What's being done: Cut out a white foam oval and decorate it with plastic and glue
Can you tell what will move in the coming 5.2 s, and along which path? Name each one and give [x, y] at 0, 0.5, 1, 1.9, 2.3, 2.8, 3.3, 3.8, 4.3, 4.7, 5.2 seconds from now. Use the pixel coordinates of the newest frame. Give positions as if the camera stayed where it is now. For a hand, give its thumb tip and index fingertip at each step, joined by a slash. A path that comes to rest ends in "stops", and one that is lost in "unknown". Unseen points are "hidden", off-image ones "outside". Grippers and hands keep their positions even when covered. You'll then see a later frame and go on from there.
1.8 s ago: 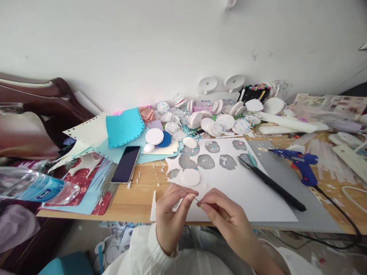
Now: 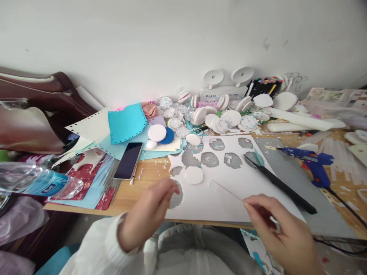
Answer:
thin silver wire: [231, 192] [204, 200] [205, 197] [205, 195] [201, 151] [198, 162] [199, 168] [200, 174] [207, 182] [207, 187] [204, 193]
left hand: [172, 191]/[179, 198] [203, 190]/[208, 211] [205, 189]/[205, 212] [205, 189]/[203, 201] [202, 149]/[200, 160] [199, 158]/[197, 170] [204, 161]/[198, 175] [203, 174]/[201, 173] [208, 184]/[210, 194] [207, 183]/[207, 198] [203, 187]/[201, 201]
right hand: [246, 208]/[244, 205] [211, 204]/[205, 199] [210, 198]/[207, 199] [210, 195]/[211, 196] [203, 153]/[203, 152] [200, 162]/[200, 163] [204, 169]/[202, 170] [207, 172]/[203, 175] [214, 177]/[211, 184] [217, 187]/[209, 189] [209, 198]/[208, 196]

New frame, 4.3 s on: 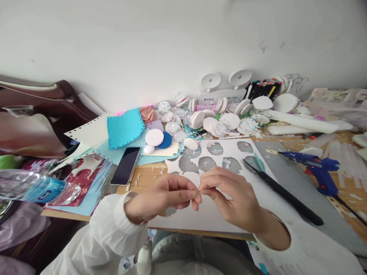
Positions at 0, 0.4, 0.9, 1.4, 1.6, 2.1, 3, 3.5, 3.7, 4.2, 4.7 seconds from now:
thin silver wire: [199, 192] [200, 197] [198, 203] [199, 189] [197, 190] [198, 192] [199, 198] [197, 199] [197, 201] [198, 197] [197, 197]
left hand: [200, 195]/[201, 205] [199, 193]/[200, 209] [196, 197]/[194, 211] [191, 189]/[188, 181] [188, 192]/[194, 185] [188, 191]/[194, 195] [195, 198]/[194, 201] [192, 197]/[191, 205] [195, 197]/[191, 210] [190, 198]/[187, 195] [182, 201]/[190, 192]
right hand: [207, 187]/[202, 194] [210, 197]/[201, 199] [203, 208]/[202, 206] [207, 188]/[207, 194] [206, 191]/[209, 199] [205, 192]/[209, 193] [209, 198]/[205, 201] [207, 208]/[204, 202] [207, 201]/[209, 208] [206, 196]/[207, 200] [201, 195]/[204, 195]

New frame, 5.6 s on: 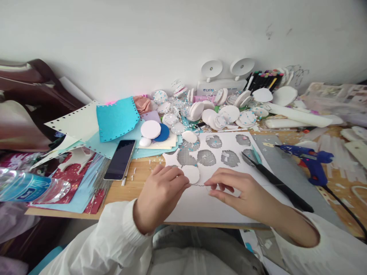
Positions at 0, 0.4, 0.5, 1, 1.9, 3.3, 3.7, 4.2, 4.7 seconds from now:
thin silver wire: [198, 185] [198, 193] [199, 191] [199, 183] [201, 190] [200, 188] [199, 191] [199, 185] [199, 187]
left hand: [189, 182]/[189, 185] [194, 200]/[190, 209] [195, 198]/[192, 204] [187, 193]/[194, 186] [187, 204]/[195, 193] [186, 186]/[188, 188] [192, 188]/[186, 196] [181, 188]/[188, 181] [185, 190]/[187, 197]
right hand: [212, 191]/[206, 187] [211, 188]/[207, 192] [212, 188]/[207, 190] [212, 184]/[213, 192] [208, 187]/[209, 197] [210, 195]/[211, 197] [217, 191]/[212, 189] [216, 188]/[213, 191] [216, 189]/[210, 185]

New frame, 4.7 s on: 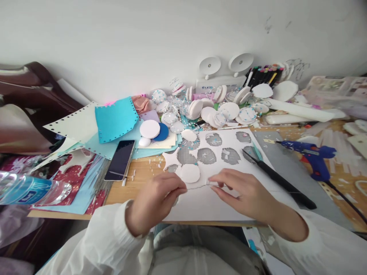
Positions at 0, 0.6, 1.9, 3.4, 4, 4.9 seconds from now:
thin silver wire: [199, 186] [200, 190] [201, 180] [201, 187] [206, 204] [210, 208]
left hand: [184, 189]/[187, 196] [190, 195]/[185, 203] [185, 181]/[190, 182] [188, 188]/[184, 193] [190, 207]/[185, 212] [187, 198]/[187, 207]
right hand: [217, 188]/[211, 184] [223, 193]/[211, 191] [219, 183]/[211, 182] [226, 195]/[220, 199] [242, 217]/[228, 217] [239, 213]/[240, 225]

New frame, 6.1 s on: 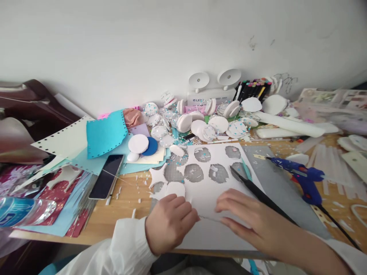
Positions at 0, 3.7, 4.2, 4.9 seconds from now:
thin silver wire: [209, 218] [201, 244] [187, 229] [181, 205]
clear plastic water bottle with blue cap and label: [17, 212] hidden hidden [172, 272]
right hand: [219, 215]/[215, 219] [212, 232]/[215, 239] [197, 219]/[199, 224] [189, 184]/[194, 184]

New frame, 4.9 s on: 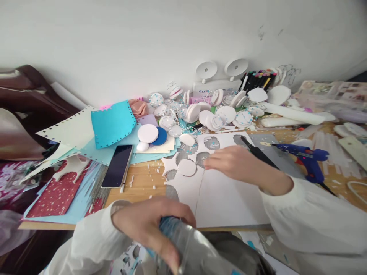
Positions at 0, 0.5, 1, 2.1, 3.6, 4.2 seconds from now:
thin silver wire: [200, 187] [197, 178] [204, 197] [198, 197] [195, 199] [206, 210]
clear plastic water bottle with blue cap and label: [192, 251] [179, 194] [184, 189] [186, 192] [185, 197] [193, 239]
left hand: [180, 273]/[193, 236] [203, 199]/[183, 183] [202, 192]/[183, 182] [200, 193]/[189, 181] [197, 201]/[184, 188] [204, 209]/[206, 207]
right hand: [208, 167]/[211, 168] [218, 183]/[214, 184] [225, 217]/[213, 202] [204, 210]/[204, 208] [205, 209]/[204, 219] [214, 208]/[221, 223]

